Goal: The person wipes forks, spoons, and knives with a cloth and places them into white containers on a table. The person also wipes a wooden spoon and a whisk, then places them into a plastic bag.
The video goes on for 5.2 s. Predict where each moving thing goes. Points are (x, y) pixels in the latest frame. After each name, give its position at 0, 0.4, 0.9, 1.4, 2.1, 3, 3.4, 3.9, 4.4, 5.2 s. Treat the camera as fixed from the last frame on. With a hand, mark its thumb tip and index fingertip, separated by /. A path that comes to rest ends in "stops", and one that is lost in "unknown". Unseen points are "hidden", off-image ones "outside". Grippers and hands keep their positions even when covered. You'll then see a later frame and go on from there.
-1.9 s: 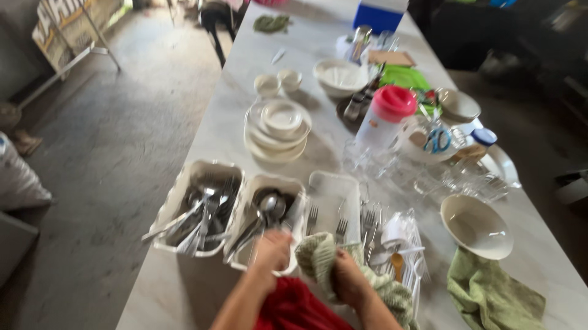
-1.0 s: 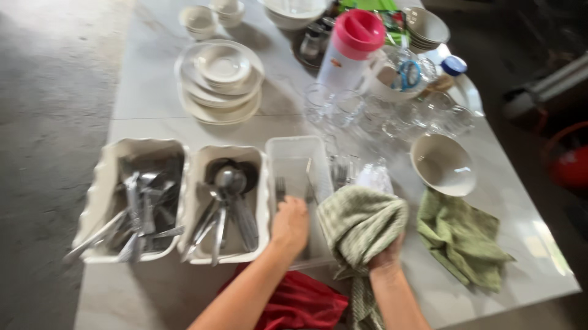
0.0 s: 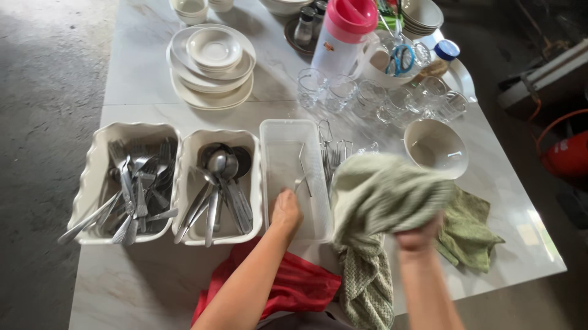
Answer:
green and white checked towel: (381, 206) (401, 322) outside outside (388, 307) (398, 300) stops
pair of metal forks: (294, 188) (308, 181) (308, 217) (308, 256) (123, 198) hidden hidden hidden hidden hidden
bunch of metal forks: hidden hidden hidden hidden (333, 181) (334, 181) (349, 174) (269, 174) (288, 178) (288, 189)
metal fork: hidden hidden hidden hidden hidden hidden (333, 189) (333, 189) (333, 181) (321, 178)
left hand: (290, 205)/(292, 198) (303, 203)/(306, 206) (305, 222)/(309, 239) (311, 256)/(314, 261) (191, 210)/(158, 196) (304, 230)/(295, 236) (311, 218)/(308, 213) (278, 171)/(287, 176) (304, 199)/(285, 184) (304, 245)/(302, 246)
right hand: (419, 182)/(401, 172) (371, 192)/(369, 176) (353, 169)/(344, 166) (317, 206)/(313, 200) (411, 205)/(418, 186) (335, 202)/(334, 195) (342, 202)/(342, 190) (335, 207)/(332, 197) (338, 196)/(336, 197) (324, 188)/(335, 180)

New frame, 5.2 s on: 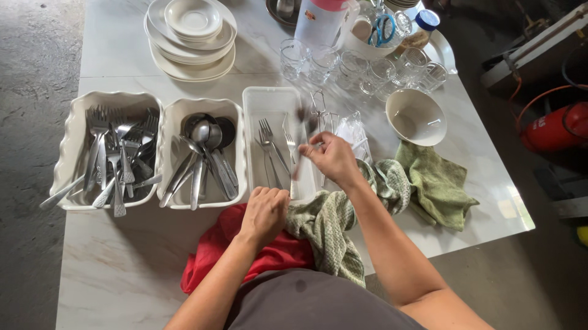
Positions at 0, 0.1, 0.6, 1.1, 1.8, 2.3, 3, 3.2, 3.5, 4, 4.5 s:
green and white checked towel: (335, 225) (335, 225) (348, 211) (327, 166) (312, 190) (306, 202) (322, 187) (324, 179) (336, 187) (332, 185) (320, 193)
metal fork: (303, 142) (287, 151) stops
metal fork: hidden hidden hidden (269, 153) (293, 180) (302, 189) (103, 149) (98, 148) hidden hidden hidden
metal fork: hidden hidden hidden hidden hidden (264, 156) (264, 156) (264, 156) (264, 149) (286, 146) (308, 173)
left hand: (285, 200)/(285, 202) (285, 199)/(284, 201) (286, 194)/(282, 193) (269, 172)/(270, 171) (294, 187)/(292, 191) (298, 200)/(302, 213) (145, 169)/(113, 175) (209, 157)/(194, 163) (275, 177)/(267, 157) (281, 164)/(281, 156) (294, 193)/(300, 191)
right hand: (305, 147)/(316, 141) (318, 151)/(326, 143) (422, 163)/(420, 154) (335, 123)/(329, 124) (313, 137)/(305, 141) (319, 150)/(305, 152) (362, 134)/(341, 129) (376, 126)/(352, 121) (356, 137)/(335, 134) (349, 140)/(333, 137) (334, 131)/(322, 130)

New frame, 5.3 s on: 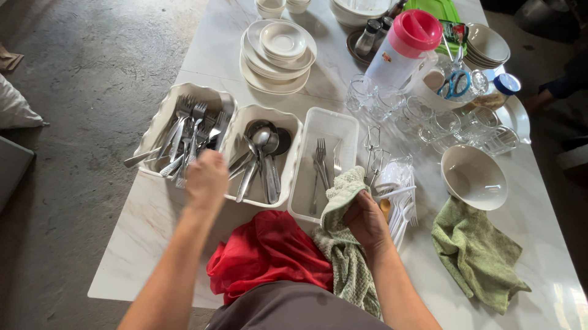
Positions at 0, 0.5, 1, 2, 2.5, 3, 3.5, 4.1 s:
green and white checked towel: (345, 234) (367, 219) (368, 212) (358, 235) (349, 236) (371, 217) (379, 192) (366, 215)
metal fork: (337, 170) (337, 170) (336, 170) (356, 196) (214, 153) hidden hidden hidden
metal fork: (316, 182) (316, 182) (316, 182) (316, 182) (316, 182) (316, 182) (337, 155) (352, 186)
left hand: (223, 155)/(221, 155) (331, 188)/(328, 188) (335, 182)/(329, 182) (346, 214)/(346, 229) (210, 165)/(216, 170) (319, 186)/(311, 192) (327, 179)/(325, 179) (338, 202)/(332, 206)
right hand: (359, 190)/(351, 186) (409, 188)/(393, 178) (396, 185)/(378, 174) (363, 166)/(359, 174) (350, 192)/(341, 198) (426, 170)/(398, 168) (444, 170)/(421, 160) (377, 168)/(366, 165)

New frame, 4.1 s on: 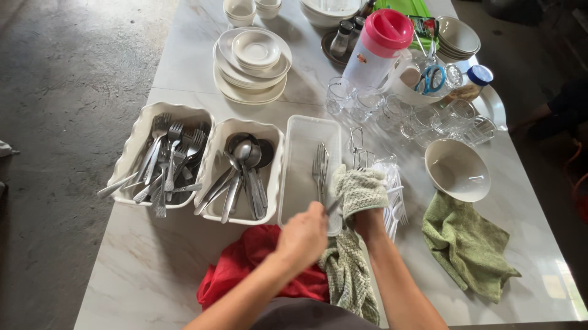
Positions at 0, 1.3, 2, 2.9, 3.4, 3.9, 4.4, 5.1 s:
green and white checked towel: (354, 225) (341, 234) (392, 198) (339, 213) (338, 213) (332, 219) (333, 226) (360, 217)
metal fork: (333, 206) (187, 155) hidden hidden hidden hidden hidden hidden
metal fork: (318, 172) (318, 172) (322, 166) (319, 185) (318, 219) (311, 216) (290, 175) (172, 146)
left hand: (323, 216)/(317, 220) (219, 188)/(229, 197) (324, 195)/(320, 197) (312, 210)/(319, 203) (321, 222)/(327, 221) (308, 218)/(313, 225) (273, 193)/(278, 201) (309, 183)/(305, 181)
right hand: (361, 176)/(350, 174) (336, 197)/(332, 202) (425, 179)/(418, 172) (343, 174)/(336, 170) (340, 183)/(332, 188) (306, 195)/(306, 206) (339, 205)/(330, 200) (387, 193)/(378, 182)

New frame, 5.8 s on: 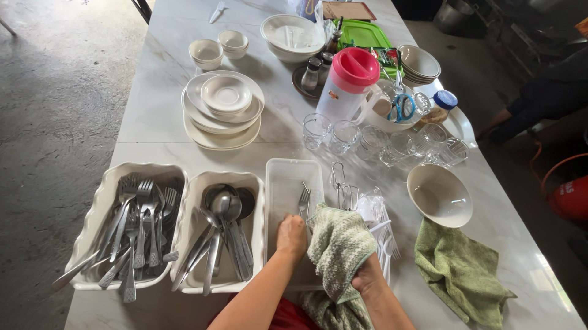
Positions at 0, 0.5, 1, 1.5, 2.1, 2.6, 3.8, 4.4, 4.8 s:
green and white checked towel: (338, 252) (321, 256) (334, 280) (338, 282) (329, 309) (360, 259) (360, 259) (325, 247) (321, 227)
bent metal straw: (308, 197) (308, 197) (308, 197) (308, 197) (308, 197) (303, 198) (362, 227) hidden hidden
metal fork: (302, 206) (303, 202) (316, 235) (268, 245) (123, 242) hidden hidden hidden hidden
metal utensil with flat handle: hidden hidden hidden hidden hidden hidden (345, 286) (345, 314) outside
left hand: (296, 228)/(299, 228) (299, 219)/(298, 220) (311, 251)/(316, 250) (255, 259)/(255, 252) (269, 273)/(271, 269) (319, 290)/(294, 293) (315, 297)/(294, 294) (290, 300)/(273, 252) (287, 286)/(271, 247)
right hand: (348, 230)/(337, 228) (316, 210)/(316, 193) (327, 204)/(313, 208) (353, 207)/(347, 189) (325, 241)/(332, 224) (299, 225)/(300, 207) (336, 286)/(345, 278) (303, 173)/(314, 160) (273, 199)/(275, 180)

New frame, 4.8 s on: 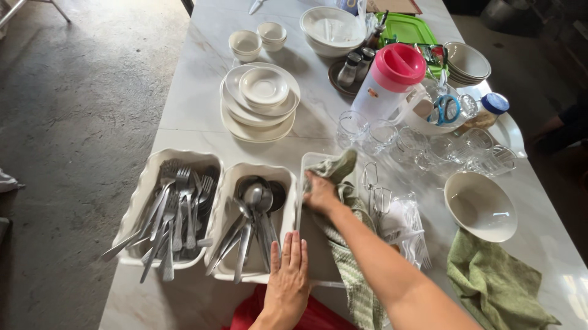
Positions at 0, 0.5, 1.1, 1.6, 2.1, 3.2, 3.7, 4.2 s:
green and white checked towel: (349, 225) (356, 265) (355, 255) (436, 244) (430, 276) stops
red cloth: (266, 313) (266, 313) (266, 313) (266, 313) outside outside outside outside
clear plastic container: (326, 218) (325, 206) stops
metal utensil with flat handle: outside outside outside outside hidden (369, 325) outside outside
left hand: (313, 279)/(300, 239) (311, 272)/(301, 234) (301, 271)/(300, 246) (318, 276)/(311, 242) outside (303, 305)/(305, 300) outside/(336, 326) (335, 307)/(329, 303)
right hand: (303, 191)/(305, 173) (320, 235)/(305, 230) (309, 248)/(307, 232) (461, 229)/(484, 197) outside/(327, 328) (372, 325)/(370, 311) outside/(376, 320) outside

